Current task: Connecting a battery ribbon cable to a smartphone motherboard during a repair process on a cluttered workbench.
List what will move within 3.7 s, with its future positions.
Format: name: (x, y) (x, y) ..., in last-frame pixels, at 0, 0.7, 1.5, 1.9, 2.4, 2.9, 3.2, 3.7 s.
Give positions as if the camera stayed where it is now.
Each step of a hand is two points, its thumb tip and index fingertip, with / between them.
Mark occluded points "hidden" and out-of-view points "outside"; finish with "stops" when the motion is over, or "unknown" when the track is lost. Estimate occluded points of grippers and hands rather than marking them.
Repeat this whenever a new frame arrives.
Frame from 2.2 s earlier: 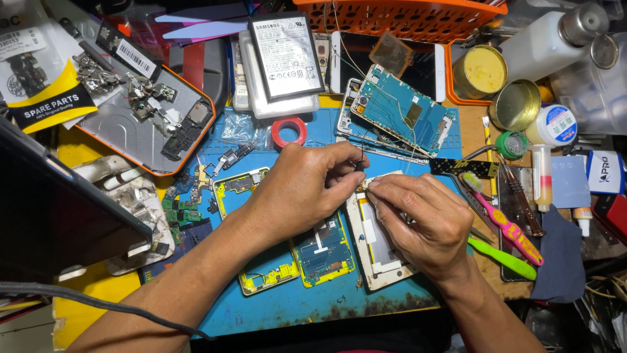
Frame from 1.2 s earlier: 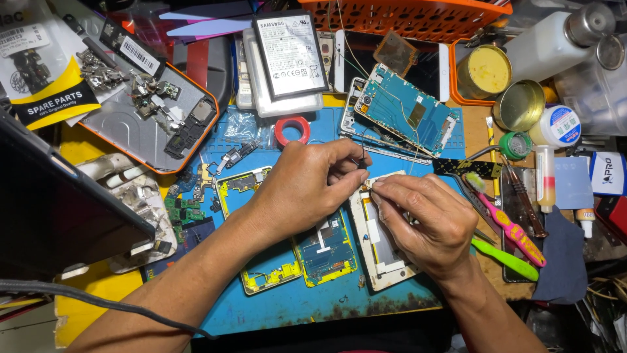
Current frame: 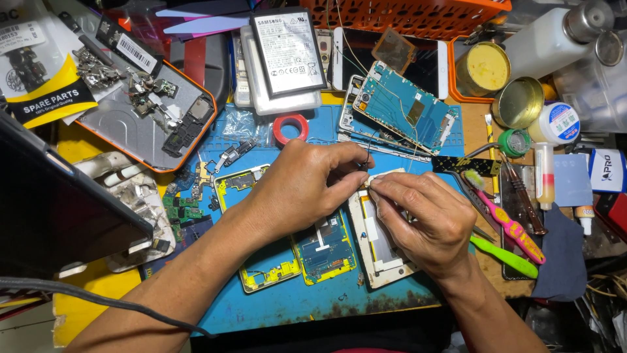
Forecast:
thin pale probe wire: (407, 168) (408, 168) (406, 168) (405, 168) (406, 168) (408, 169) (408, 169) (428, 177)
right hand: (376, 190)/(375, 186) (377, 189)/(376, 186) (376, 189)/(375, 186) (376, 188)/(374, 186) (375, 191)/(373, 187) (375, 191)/(375, 187) (376, 192)/(375, 186) (384, 207)/(384, 198)

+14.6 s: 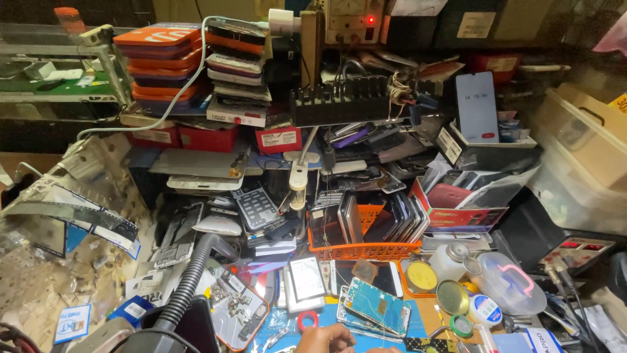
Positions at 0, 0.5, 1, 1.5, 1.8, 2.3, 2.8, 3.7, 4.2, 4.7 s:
left hand: (356, 349)/(354, 345) (354, 350)/(354, 347) (353, 348)/(356, 343) (359, 344)/(358, 333) stops

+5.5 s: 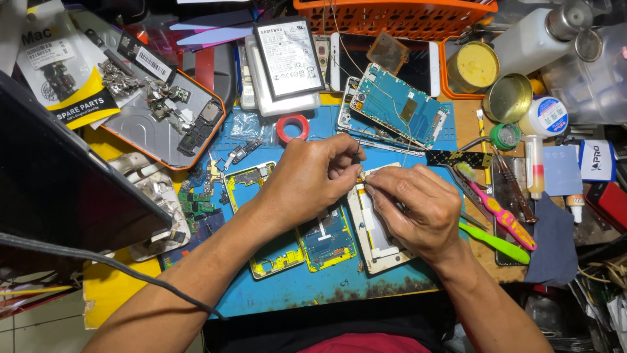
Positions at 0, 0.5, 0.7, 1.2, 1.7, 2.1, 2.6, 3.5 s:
left hand: (357, 167)/(364, 154) (356, 167)/(363, 154) (357, 168)/(362, 154) (357, 168)/(362, 154) (357, 167)/(363, 153) (357, 168)/(363, 154) (357, 168)/(362, 156) (358, 171)/(362, 167)

